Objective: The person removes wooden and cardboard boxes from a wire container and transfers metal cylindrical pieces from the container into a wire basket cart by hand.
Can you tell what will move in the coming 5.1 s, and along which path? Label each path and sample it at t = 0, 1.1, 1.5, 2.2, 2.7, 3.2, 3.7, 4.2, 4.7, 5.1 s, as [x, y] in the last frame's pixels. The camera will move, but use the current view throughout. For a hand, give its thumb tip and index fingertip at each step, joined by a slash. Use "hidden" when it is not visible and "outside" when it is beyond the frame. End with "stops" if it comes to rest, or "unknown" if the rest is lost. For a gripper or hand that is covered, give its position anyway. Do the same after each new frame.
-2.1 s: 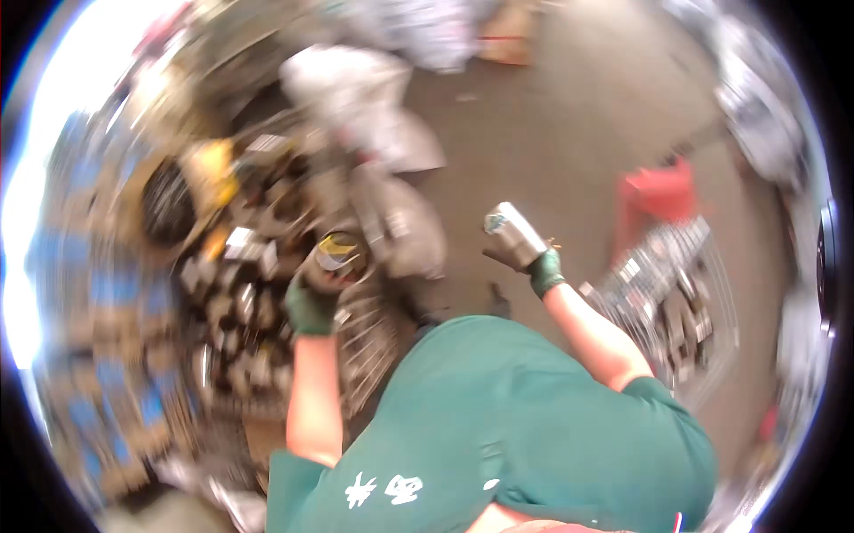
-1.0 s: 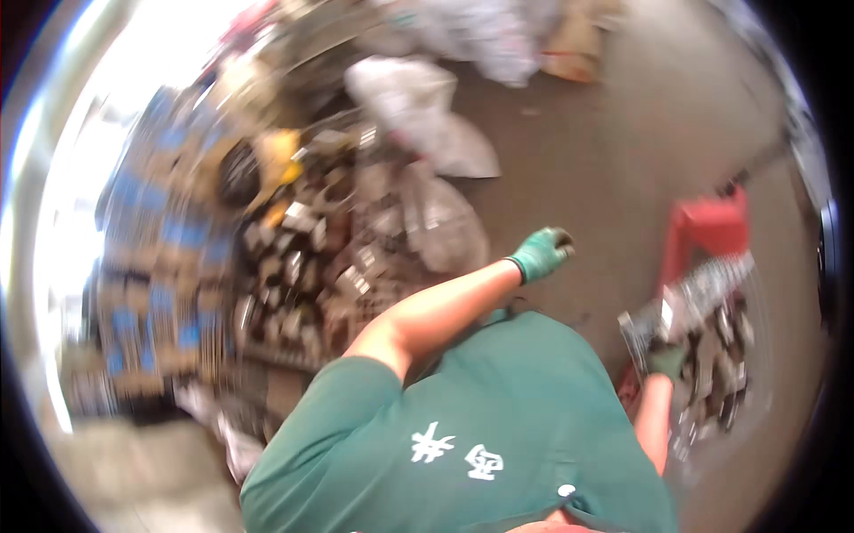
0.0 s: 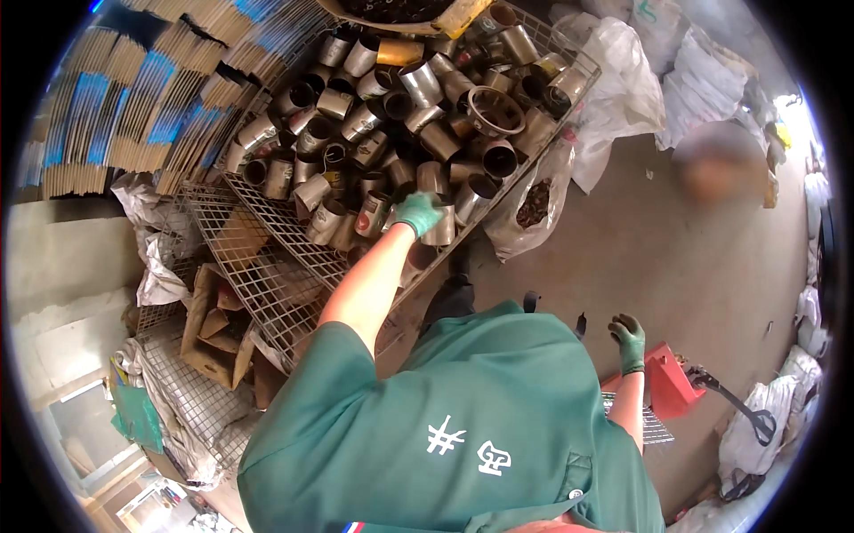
shiny steel cylinder: [474, 199] [443, 185] [480, 172] [529, 176] [585, 225] [619, 330] [634, 455] hidden hidden hidden
dull steel cylinder: hidden hidden hidden [487, 200] [534, 239] [583, 327] [621, 440] hidden hidden hidden
steel motor cylinder with coloured wires: hidden hidden hidden hidden hidden hidden [450, 188] [639, 348] [630, 430] hidden
left hand: [437, 212]/[430, 199] [401, 201]/[394, 194] [411, 203]/[411, 199] [471, 188]/[480, 190] [443, 196]/[441, 194] [424, 184]/[422, 184] [425, 202]/[444, 199] [623, 327]/[626, 332] [625, 341]/[624, 320] [468, 206]/[464, 193]
right hand: [618, 321]/[620, 312] [452, 170]/[453, 168] [499, 186]/[493, 185] [518, 216]/[513, 188] [556, 252]/[570, 229] [587, 338]/[588, 329] [634, 447]/[634, 438] [650, 409]/[648, 392] [618, 442]/[618, 438] [624, 467]/[622, 463]

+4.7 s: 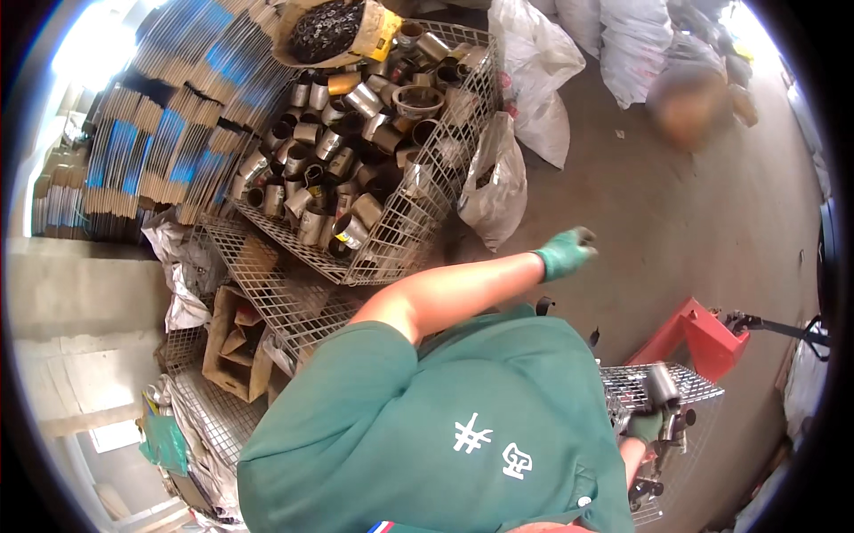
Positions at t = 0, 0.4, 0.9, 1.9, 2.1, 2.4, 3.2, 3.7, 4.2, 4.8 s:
steel cylinder: [416, 180] [416, 180] [423, 169] [443, 154] [465, 159] [501, 185] [455, 137] [483, 192] [547, 265] [633, 356]
brushed steel cylinder: [386, 139] [386, 139] [386, 139] [386, 139] [386, 139] [405, 145] [409, 133] [502, 174] [564, 246] [659, 350]
left hand: [593, 253]/[590, 237] [410, 173]/[408, 166] [414, 183]/[416, 178] [423, 177]/[429, 163] [397, 141]/[399, 134] [397, 138]/[390, 142] [379, 130]/[384, 129] [402, 143]/[403, 143] [389, 169]/[392, 167] [358, 154]/[370, 149]
right hand: [651, 405]/[650, 401] [668, 439]/[666, 436] [575, 262]/[577, 254] [469, 149]/[474, 143] [485, 150]/[493, 147] [518, 183]/[529, 176] [448, 151]/[455, 140] [500, 185]/[506, 177] [580, 256]/[576, 253] [626, 347]/[632, 347]

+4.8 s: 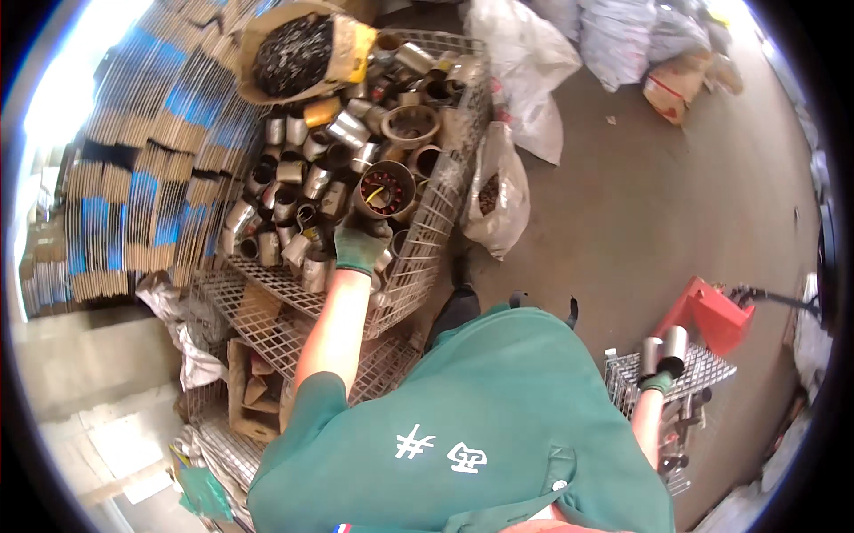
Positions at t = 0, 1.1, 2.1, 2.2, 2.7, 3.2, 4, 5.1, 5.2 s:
steel motor cylinder with copper windings: [384, 192] [666, 430] hidden hidden hidden hidden hidden hidden hidden
steel cylinder with printed logo: [334, 197] [334, 197] [334, 197] [334, 197] [339, 197] [389, 187] [443, 197] [483, 213] [494, 220]
steel cylinder with logo and yellow wire: hidden hidden hidden hidden hidden hidden [346, 194] [523, 217] [535, 225]
left hand: [355, 206]/[368, 199] [571, 274]/[572, 272] [340, 220]/[341, 220] [337, 215]/[338, 216] [352, 212]/[353, 210] [390, 188]/[392, 185] [346, 206]/[345, 201] [335, 215]/[335, 222] [335, 218]/[334, 225]
right hand: [643, 350]/[648, 348] [641, 398]/[637, 392] [591, 289]/[591, 276] [595, 301]/[596, 290] [540, 245]/[540, 231] [421, 180]/[435, 163] [472, 203]/[474, 197] [519, 216]/[505, 206] [527, 230]/[523, 217]

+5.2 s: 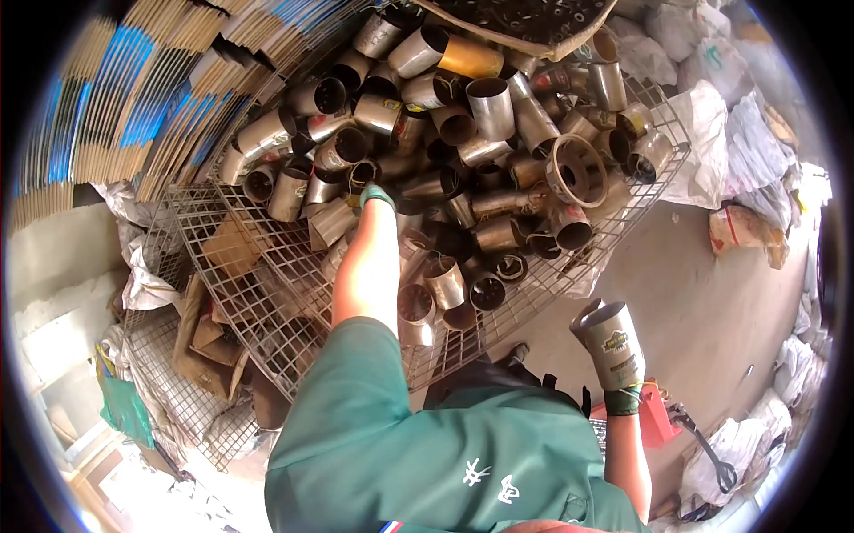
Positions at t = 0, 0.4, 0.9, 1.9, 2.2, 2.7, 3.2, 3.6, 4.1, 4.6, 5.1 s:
steel cylinder with printed logo: [586, 321] [592, 364] [590, 374] hidden hidden hidden hidden hidden hidden hidden hidden
steel cylinder with logo and yellow wire: [614, 346] [618, 365] [617, 363] hidden hidden hidden hidden hidden hidden hidden hidden
steel cylinder with wires: [363, 177] [371, 185] [530, 358] hidden hidden hidden hidden hidden hidden hidden hidden
steel cylinder with printed logo: hidden hidden hidden hidden hidden hidden [351, 191] [516, 274] [584, 303] [595, 346] [595, 364]
tarnished steel cylinder: hidden hidden hidden hidden hidden hidden [400, 175] [400, 175] [400, 175] [413, 182] [593, 377]
left hand: [382, 181]/[375, 186] [370, 193]/[376, 196] [477, 322]/[475, 335] [385, 303]/[379, 300] [360, 240]/[352, 231] [339, 191]/[335, 183] [350, 217]/[342, 213] [488, 305]/[488, 287] [407, 188]/[405, 187] [381, 187]/[388, 183] [531, 300]/[554, 294]
right hand: [605, 346]/[607, 330] [611, 369]/[613, 351] [603, 381]/[612, 369] [600, 430]/[602, 422] [619, 407]/[621, 398] [614, 408]/[614, 398] [604, 350]/[604, 335] [574, 300]/[571, 267] [607, 321]/[603, 321] [617, 361]/[627, 331] [608, 374]/[612, 344]

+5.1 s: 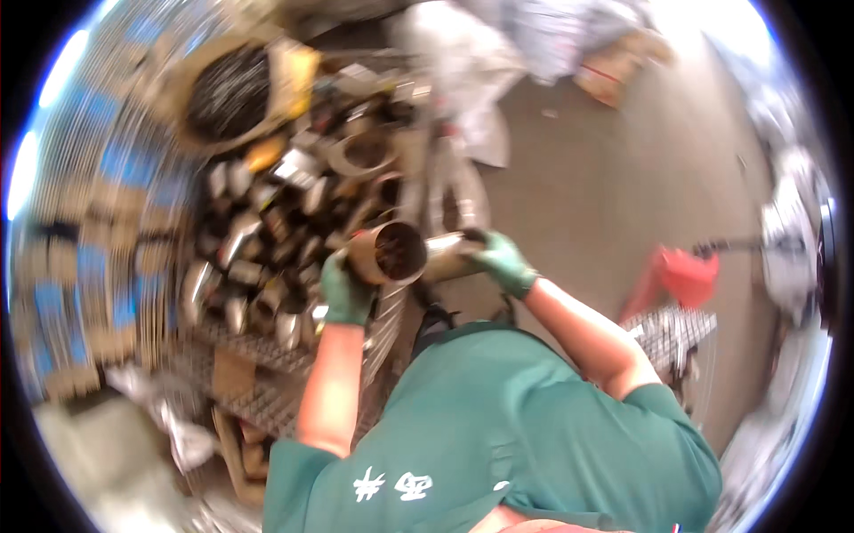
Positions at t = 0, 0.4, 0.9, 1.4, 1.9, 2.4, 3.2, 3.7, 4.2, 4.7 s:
tarnished steel cylinder: [387, 253] [588, 292] [681, 375] hidden hidden hidden hidden hidden hidden hidden
labelled steel cylinder: [231, 312] [231, 312] [231, 312] [231, 312] [231, 312] [229, 304] [347, 236] [414, 236] [401, 239] [384, 242]
shiny steel cylinder: [211, 315] [211, 315] [211, 315] [211, 315] [211, 315] [211, 315] [211, 315] [214, 311] [220, 300] [331, 246]
left hand: [342, 249]/[363, 235] [528, 247]/[531, 239] [507, 276]/[506, 277] [355, 309]/[355, 310] [255, 305]/[252, 303] [243, 308]/[242, 309] [355, 274]/[352, 256] [220, 302]/[222, 315] [223, 310]/[224, 309] [323, 256]/[323, 248]
right hand: [462, 251]/[462, 231] [571, 286]/[561, 272] [637, 365]/[638, 360] [619, 332]/[617, 328] [562, 265]/[560, 263] [535, 252]/[534, 246] [390, 205]/[382, 192] [444, 218]/[440, 204] [434, 216]/[426, 203] [395, 219]/[396, 213]

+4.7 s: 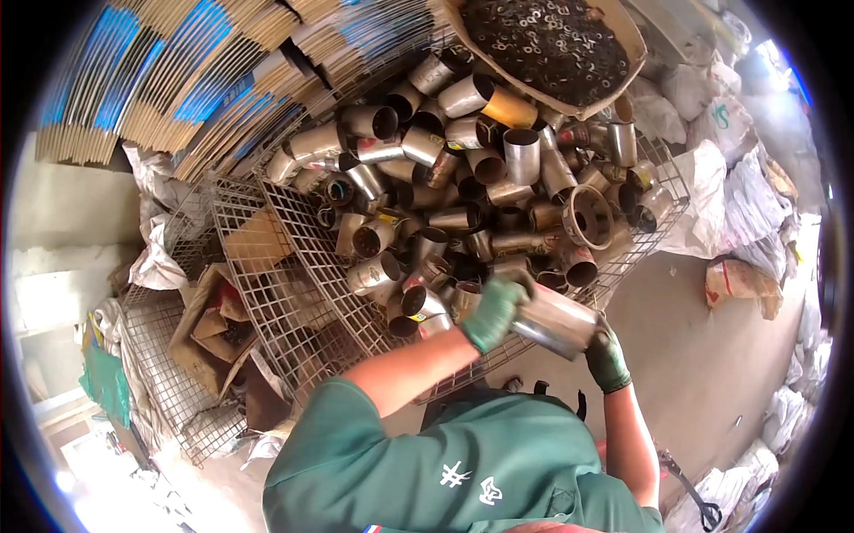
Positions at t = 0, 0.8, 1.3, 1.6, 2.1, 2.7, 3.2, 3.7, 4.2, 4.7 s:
labelled steel cylinder: [565, 330] [549, 319] [569, 330] [592, 372] hidden hidden hidden hidden hidden hidden
shiny steel cylinder: [554, 320] [583, 331] [606, 336] [624, 374] [604, 532] hidden hidden hidden hidden hidden
silver cylinder with wires: [316, 143] [312, 144] [373, 184] [508, 287] [603, 387] [643, 496] [578, 527] hidden hidden hidden
hollow silver cylinder: [522, 156] [522, 156] [522, 156] [522, 156] [522, 156] [522, 156] [522, 156] [522, 156] [527, 158] [523, 187]
left hand: [520, 300]/[529, 295] [340, 152]/[338, 143] [362, 207]/[366, 197] [468, 295]/[472, 275] [593, 372]/[592, 361] [639, 474]/[643, 476] [612, 421]/[616, 406] [495, 327]/[486, 324] [520, 180]/[513, 157] [519, 205]/[520, 200]
right hand: [598, 333]/[586, 310] [559, 324]/[551, 305] [579, 330]/[585, 311] [613, 366]/[608, 348] [591, 524]/[585, 530] [628, 488]/[632, 474] [580, 507]/[583, 498] [599, 477]/[597, 472] [605, 426]/[604, 418] [605, 378]/[604, 365]

